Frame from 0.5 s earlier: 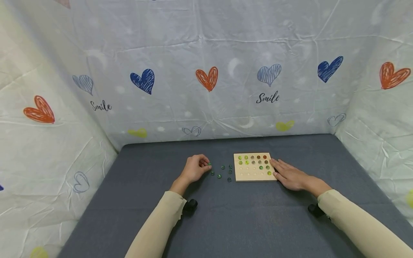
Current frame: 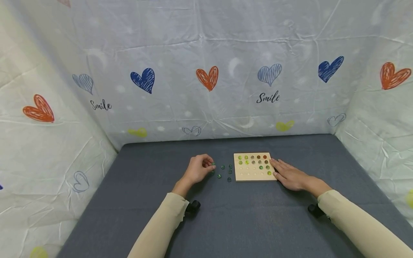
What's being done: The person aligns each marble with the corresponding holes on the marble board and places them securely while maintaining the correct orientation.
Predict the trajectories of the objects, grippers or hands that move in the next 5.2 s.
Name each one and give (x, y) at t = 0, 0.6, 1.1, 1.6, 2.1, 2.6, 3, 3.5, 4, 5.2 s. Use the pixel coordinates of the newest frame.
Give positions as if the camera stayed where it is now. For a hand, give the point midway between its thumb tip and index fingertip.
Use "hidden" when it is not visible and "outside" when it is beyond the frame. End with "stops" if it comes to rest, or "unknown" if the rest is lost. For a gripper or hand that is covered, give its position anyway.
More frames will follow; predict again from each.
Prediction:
green glass marble: (214, 165) (219, 165) (229, 166) (235, 166) (245, 168) (255, 171) (259, 171) stops
left hand: (202, 164) (209, 165) (217, 165) (223, 165) (233, 167) (243, 170) (247, 171) (250, 171) (249, 170) (219, 167)

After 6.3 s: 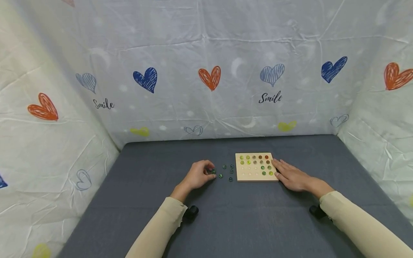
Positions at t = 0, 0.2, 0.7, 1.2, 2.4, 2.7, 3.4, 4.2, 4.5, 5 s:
green glass marble: (214, 172) (214, 172) (214, 172) (214, 171) (218, 169) (220, 168) (231, 167) (241, 168) (246, 168) (253, 168)
left hand: (203, 170) (204, 171) (204, 172) (203, 172) (207, 169) (209, 168) (218, 167) (229, 167) (235, 167) (241, 167)

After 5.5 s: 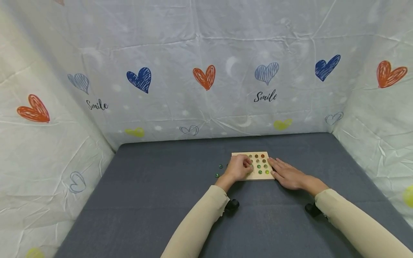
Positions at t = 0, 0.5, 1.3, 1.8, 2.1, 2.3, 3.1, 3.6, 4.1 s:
left hand: (239, 164) (237, 165) (216, 164) (205, 172) (206, 173) (206, 174) (206, 174) (206, 174) (208, 171)

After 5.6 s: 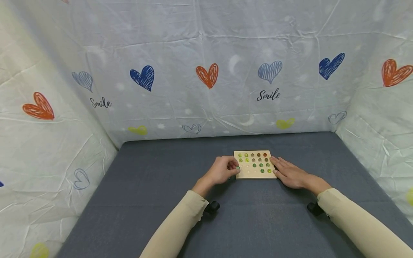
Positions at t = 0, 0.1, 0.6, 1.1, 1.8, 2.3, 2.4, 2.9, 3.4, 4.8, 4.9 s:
green glass marble: (238, 168) (239, 169) (246, 169) (252, 170) stops
left hand: (226, 168) (228, 168) (235, 169) (240, 170) (242, 169) (238, 167) (235, 165) (222, 163) (212, 163) stops

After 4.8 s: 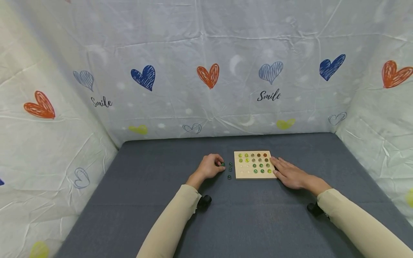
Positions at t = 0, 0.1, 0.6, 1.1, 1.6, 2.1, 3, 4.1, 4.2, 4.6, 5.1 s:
green glass marble: (223, 164) (223, 164) (223, 165) (223, 164) (221, 165) (222, 165) (232, 165) (244, 165) (245, 165) stops
left hand: (212, 164) (212, 164) (212, 164) (211, 164) (209, 165) (210, 164) (220, 165) (232, 164) stops

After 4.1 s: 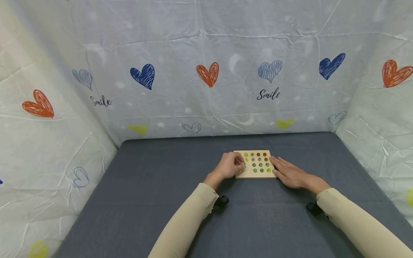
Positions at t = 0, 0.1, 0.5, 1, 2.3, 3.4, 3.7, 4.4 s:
left hand: (231, 163) (232, 163) (234, 163) (233, 162) (214, 160) (218, 161) (216, 159) (214, 157)

